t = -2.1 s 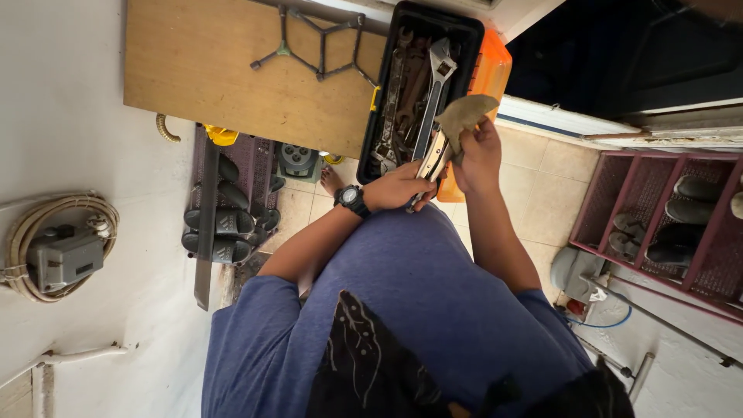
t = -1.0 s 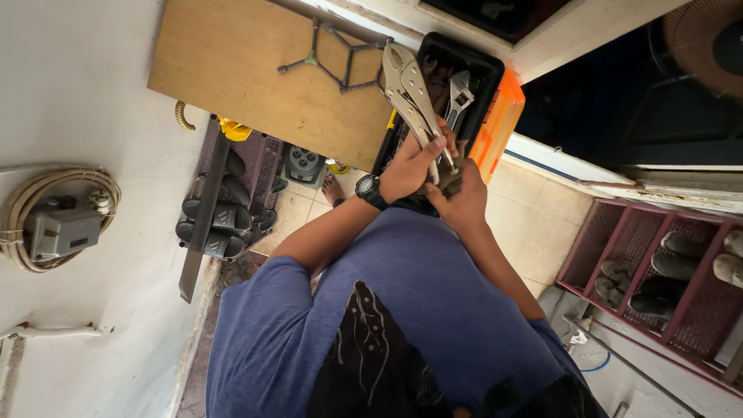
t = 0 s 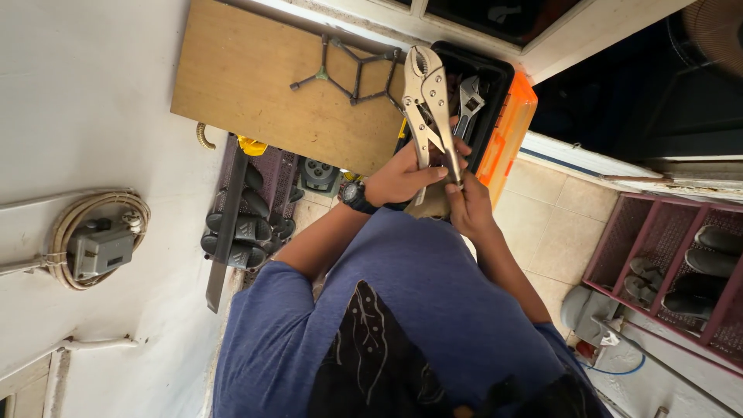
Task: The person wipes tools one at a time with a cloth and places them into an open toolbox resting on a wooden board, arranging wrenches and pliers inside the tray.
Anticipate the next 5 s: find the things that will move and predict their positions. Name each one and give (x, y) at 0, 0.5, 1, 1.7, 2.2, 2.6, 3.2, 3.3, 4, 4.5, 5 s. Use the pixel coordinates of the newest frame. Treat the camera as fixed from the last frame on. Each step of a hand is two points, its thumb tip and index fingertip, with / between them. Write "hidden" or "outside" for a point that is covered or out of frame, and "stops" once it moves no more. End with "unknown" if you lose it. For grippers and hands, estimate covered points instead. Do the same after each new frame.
silver locking pliers: (430, 110) (445, 103) (413, 91) (426, 103) (438, 109) (440, 116) (457, 141) (456, 142) (452, 133) stops
olive-brown cloth: (434, 202) (449, 191) (454, 189) (440, 171) (445, 174) (456, 202) (479, 134) (480, 134) (474, 146) (472, 144) (467, 134)
left hand: (442, 173)/(456, 119) (425, 158)/(453, 107) (408, 135)/(428, 88) (424, 138)/(443, 100) (427, 146)/(453, 109) (437, 147)/(456, 119) (450, 170)/(469, 134) (453, 170)/(469, 130) (446, 165)/(461, 123) (450, 171)/(462, 131) (453, 171)/(465, 133)
right hand: (454, 187)/(452, 172) (473, 175)/(470, 159) (466, 175)/(477, 160) (459, 164)/(467, 159) (462, 169)/(463, 169) (476, 187)/(475, 177) (468, 145)/(472, 141) (469, 145)/(477, 133) (478, 157)/(487, 136) (473, 166)/(478, 147) (468, 161)/(478, 131)

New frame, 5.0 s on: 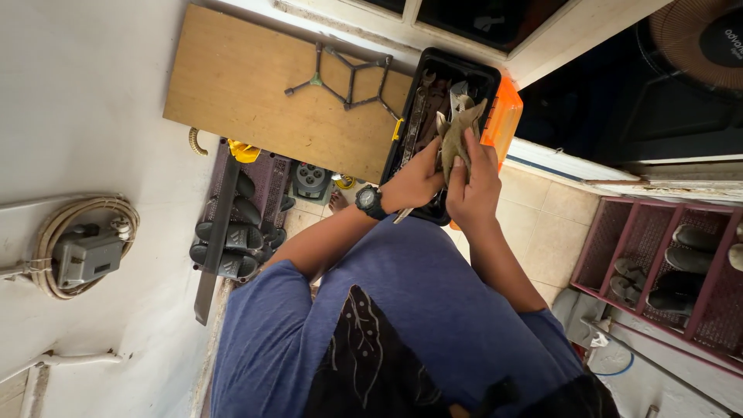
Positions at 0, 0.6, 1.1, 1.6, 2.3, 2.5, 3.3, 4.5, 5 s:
silver locking pliers: (440, 139) (439, 136) (443, 147) (446, 146) (426, 134) (425, 138) (438, 163) stops
olive-brown cloth: (457, 136) (456, 134) (507, 140) (462, 193) (440, 181) (494, 169) (472, 152) (487, 132) (474, 150)
left hand: (445, 173)/(456, 135) (445, 170)/(453, 126) (441, 178)/(452, 154) (430, 178)/(447, 145) (433, 153)/(445, 116) (426, 163)/(444, 122) (442, 186)/(451, 181) (435, 183)/(461, 169) (438, 184)/(447, 180)
right hand: (459, 162)/(468, 133) (456, 164)/(463, 134) (532, 151)/(547, 125) (457, 186)/(457, 169) (442, 200)/(439, 186) (507, 178)/(511, 168) (455, 168)/(459, 157) (495, 153)/(496, 150) (464, 168)/(464, 162)

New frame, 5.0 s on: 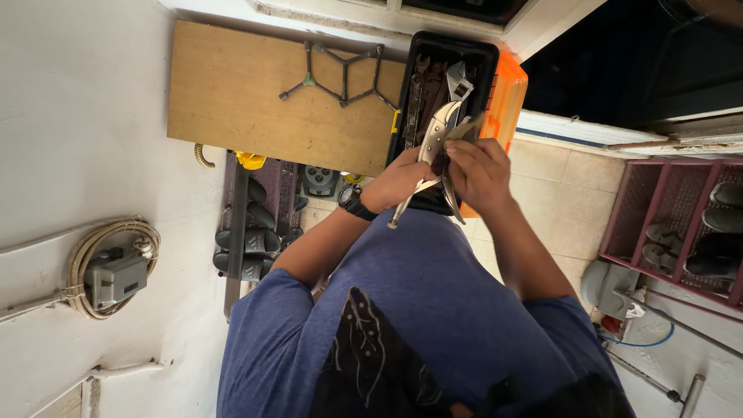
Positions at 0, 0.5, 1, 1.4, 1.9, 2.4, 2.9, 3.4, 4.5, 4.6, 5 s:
silver locking pliers: (433, 151) (429, 150) (432, 154) (431, 156) (438, 165) (434, 164) (442, 163) (450, 172) (408, 124) stops
olive-brown cloth: (463, 135) (455, 137) (491, 127) (466, 116) (481, 97) (457, 115) (473, 102) (479, 108) (429, 127) (436, 138) (446, 136)
left hand: (432, 172)/(442, 167) (427, 173)/(444, 167) (422, 175)/(451, 155) (426, 176)/(447, 165) (428, 186)/(456, 169) (438, 183)/(455, 181) (436, 184)/(459, 177) (438, 194)/(464, 182) (414, 129)/(430, 122) (401, 123)/(421, 113) (408, 121)/(430, 110)
right hand: (456, 154)/(452, 148) (450, 162)/(445, 156) (511, 127)/(518, 119) (466, 139)/(464, 131) (491, 108)/(490, 106) (456, 134)/(454, 130) (489, 114)/(490, 104) (509, 93)/(510, 88) (443, 163)/(432, 151) (443, 163)/(433, 152) (437, 159)/(445, 145)

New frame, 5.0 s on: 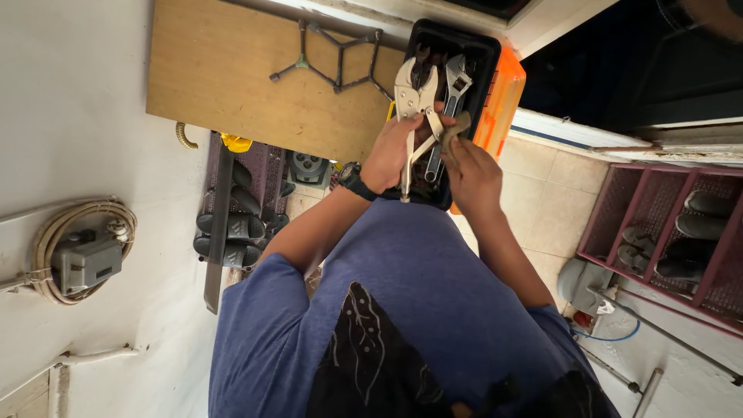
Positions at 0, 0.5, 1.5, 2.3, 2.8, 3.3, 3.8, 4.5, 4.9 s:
silver locking pliers: (417, 116) (409, 115) (408, 122) (395, 120) (385, 115) (403, 128) stops
olive-brown cloth: (455, 134) (456, 153) (478, 164) (471, 149) (466, 158) (504, 150) (503, 173) (516, 155) (510, 168)
left hand: (417, 115)/(440, 106) (404, 112)/(427, 104) (389, 110)/(408, 102) (379, 102)/(392, 103) (369, 101)/(382, 92) (393, 119)/(415, 101) (393, 120)/(416, 97) (405, 143)/(421, 103) (416, 154)/(421, 99)
right hand: (444, 157)/(454, 143) (452, 162)/(463, 151) (471, 168)/(472, 169) (466, 153)/(467, 150) (461, 160)/(463, 156) (507, 157)/(504, 143) (503, 175)/(502, 161) (517, 159)/(519, 143) (508, 174)/(514, 158)

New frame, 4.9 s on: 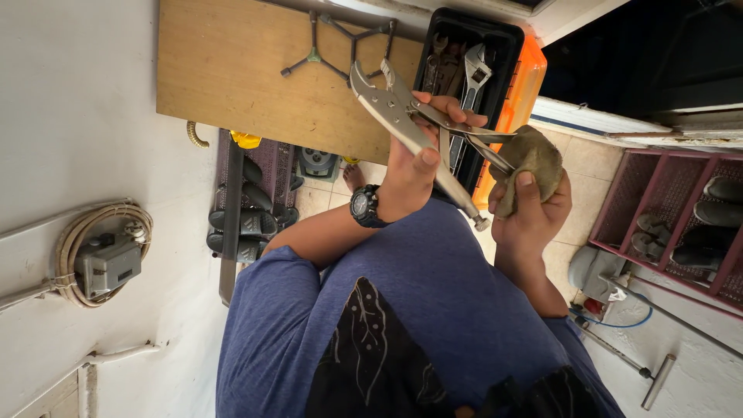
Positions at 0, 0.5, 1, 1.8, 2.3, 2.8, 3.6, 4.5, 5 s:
silver locking pliers: (418, 124) (422, 108) (424, 117) (439, 129) (417, 116) (426, 108) (431, 116) (426, 116) (422, 114)
olive-brown cloth: (528, 166) (544, 170) (522, 220) (504, 205) (528, 167) (502, 148) (457, 159) (455, 164) (456, 166)
left hand: (429, 158)/(434, 96) (411, 104)/(454, 71) (400, 98)/(464, 110) (422, 105)/(466, 122) (408, 99)/(447, 101) (431, 109)/(453, 101) (441, 126)/(450, 105) (443, 120)/(437, 93) (438, 114)/(447, 90)
right hand: (526, 173)/(533, 156) (526, 187)/(541, 180) (475, 240)/(504, 219) (457, 221)/(473, 211) (508, 176)/(513, 176) (498, 162)/(517, 130) (420, 199)/(466, 142) (426, 188)/(462, 161) (429, 189)/(466, 152)

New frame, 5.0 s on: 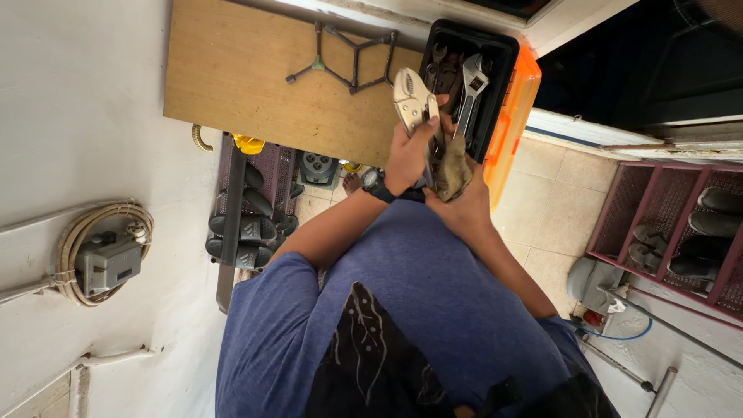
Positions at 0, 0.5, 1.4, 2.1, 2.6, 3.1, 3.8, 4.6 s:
silver locking pliers: (420, 118) (428, 119) (402, 111) (424, 121) (431, 124) (429, 123) (482, 109) (478, 120)
olive-brown cloth: (453, 170) (465, 158) (463, 159) hidden hidden hidden (439, 179) (439, 179)
left hand: (436, 118)/(444, 96) (441, 122)/(451, 108) (409, 114)/(425, 104) (439, 129)/(426, 91) (444, 137)/(439, 99) (445, 143)/(460, 128) (450, 138)/(459, 126) (438, 174)/(432, 162)
right hand: (427, 191)/(463, 156) (422, 206)/(472, 143) (462, 178)/(490, 151) (410, 178)/(440, 138) (417, 173)/(444, 137) (423, 169)/(462, 132) (468, 152)/(453, 138) (470, 133)/(453, 135)

